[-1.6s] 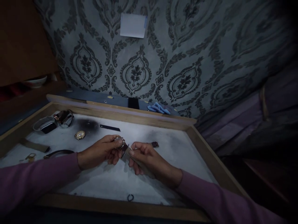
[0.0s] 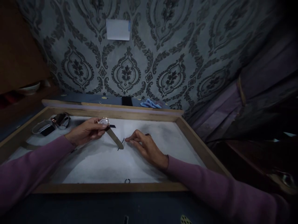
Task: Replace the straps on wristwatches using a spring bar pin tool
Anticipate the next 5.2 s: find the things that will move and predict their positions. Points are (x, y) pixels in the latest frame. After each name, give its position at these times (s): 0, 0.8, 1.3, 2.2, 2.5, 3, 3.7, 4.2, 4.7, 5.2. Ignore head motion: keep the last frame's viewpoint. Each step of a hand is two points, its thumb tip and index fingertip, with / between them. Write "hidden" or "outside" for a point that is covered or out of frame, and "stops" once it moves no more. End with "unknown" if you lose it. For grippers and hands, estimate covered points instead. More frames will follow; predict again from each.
round metal wristwatch with long strap: (104, 123) (109, 128) (111, 133) (117, 139) (118, 142) (121, 138) (121, 137) (120, 137) stops
short watch strap with buckle: (147, 135) (147, 135) (140, 136) (142, 135) (136, 136) (133, 138) (134, 141) (132, 142) (131, 144) (130, 145)
silver spring bar tool: (130, 141) (145, 126) hidden hidden hidden (139, 134) (134, 135) (130, 137) (127, 138) hidden
left hand: (109, 125)/(105, 128) (112, 129)/(111, 130) (113, 137)/(113, 134) (118, 142)/(117, 142) (121, 139)/(117, 145) (124, 138)/(125, 137) (127, 142)/(121, 145) (126, 143)/(121, 146) stops
right hand: (130, 141)/(131, 142) (142, 126)/(144, 129) (143, 138)/(141, 138) (140, 139)/(141, 139) (134, 137)/(136, 139) (130, 137)/(132, 141) (129, 133)/(129, 144) (128, 137)/(128, 141) (126, 139)/(126, 143) (125, 140)/(126, 146)

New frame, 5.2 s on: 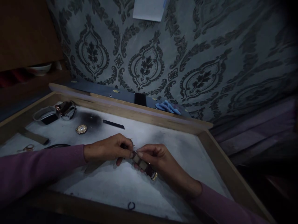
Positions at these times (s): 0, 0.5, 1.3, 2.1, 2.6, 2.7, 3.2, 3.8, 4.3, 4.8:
round metal wristwatch with long strap: (128, 147) (127, 147) (128, 145) (129, 151) (130, 152) (130, 153) (130, 154) stops
short watch strap with buckle: (144, 165) (143, 165) (148, 161) (150, 158) (148, 160) (148, 160) (145, 159) (143, 159) (143, 159) (144, 161)
left hand: (135, 156)/(129, 160) (136, 156)/(129, 160) (134, 146)/(135, 143) (135, 152)/(127, 155) (135, 154)/(126, 158) (135, 155)/(125, 158) (134, 159)/(124, 162) (132, 158)/(122, 161) (132, 158)/(122, 162) (133, 157)/(124, 164)
right hand: (135, 152)/(135, 158) (135, 152)/(134, 158) (140, 149)/(138, 153) (142, 147)/(138, 146) (141, 151)/(136, 148) (141, 152)/(135, 149) (141, 154)/(135, 151) (140, 156)/(132, 152) (140, 157)/(132, 155) (139, 159)/(132, 156)

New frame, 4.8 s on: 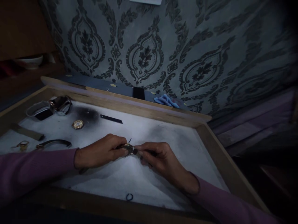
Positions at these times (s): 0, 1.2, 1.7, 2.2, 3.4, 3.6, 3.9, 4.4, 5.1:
short watch strap with buckle: (142, 154) (141, 155) (141, 155) (141, 155) (140, 158) (140, 158) (140, 160) (138, 160) (137, 159)
left hand: (131, 151)/(122, 157) (131, 151)/(122, 157) (134, 151)/(123, 155) (133, 151)/(123, 156) (137, 154)/(126, 159) (135, 159)/(127, 160) (133, 162)/(127, 162) (132, 162)/(129, 164) (131, 161)/(130, 162)
right hand: (137, 152)/(130, 150) (138, 152)/(133, 155) (138, 151)/(132, 152) (136, 152)/(130, 153) (136, 153)/(139, 157) (136, 154)/(139, 159) (135, 155)/(138, 161) (134, 155)/(136, 160) (134, 153)/(133, 157)

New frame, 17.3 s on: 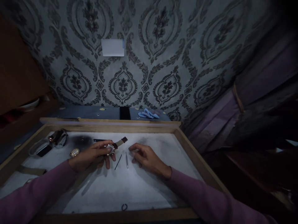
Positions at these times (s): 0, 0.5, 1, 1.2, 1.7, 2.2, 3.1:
round metal wristwatch with long strap: (110, 149) (115, 155) (107, 154) (109, 152) (113, 152) stops
short watch strap with buckle: (121, 142) (130, 144) (134, 146) (133, 147) (126, 151) (124, 153) (124, 154)
left hand: (116, 148)/(115, 149) (117, 152)/(122, 146) (111, 146)/(115, 150) (113, 151)/(116, 152) (118, 148)/(115, 161) (119, 153)/(114, 164) (119, 150)/(114, 163)
right hand: (130, 155)/(129, 153) (129, 140)/(127, 142) (132, 143)/(131, 143) (132, 144)/(131, 144) (125, 149)/(124, 149) (123, 151)/(122, 151) (122, 151)/(122, 152)

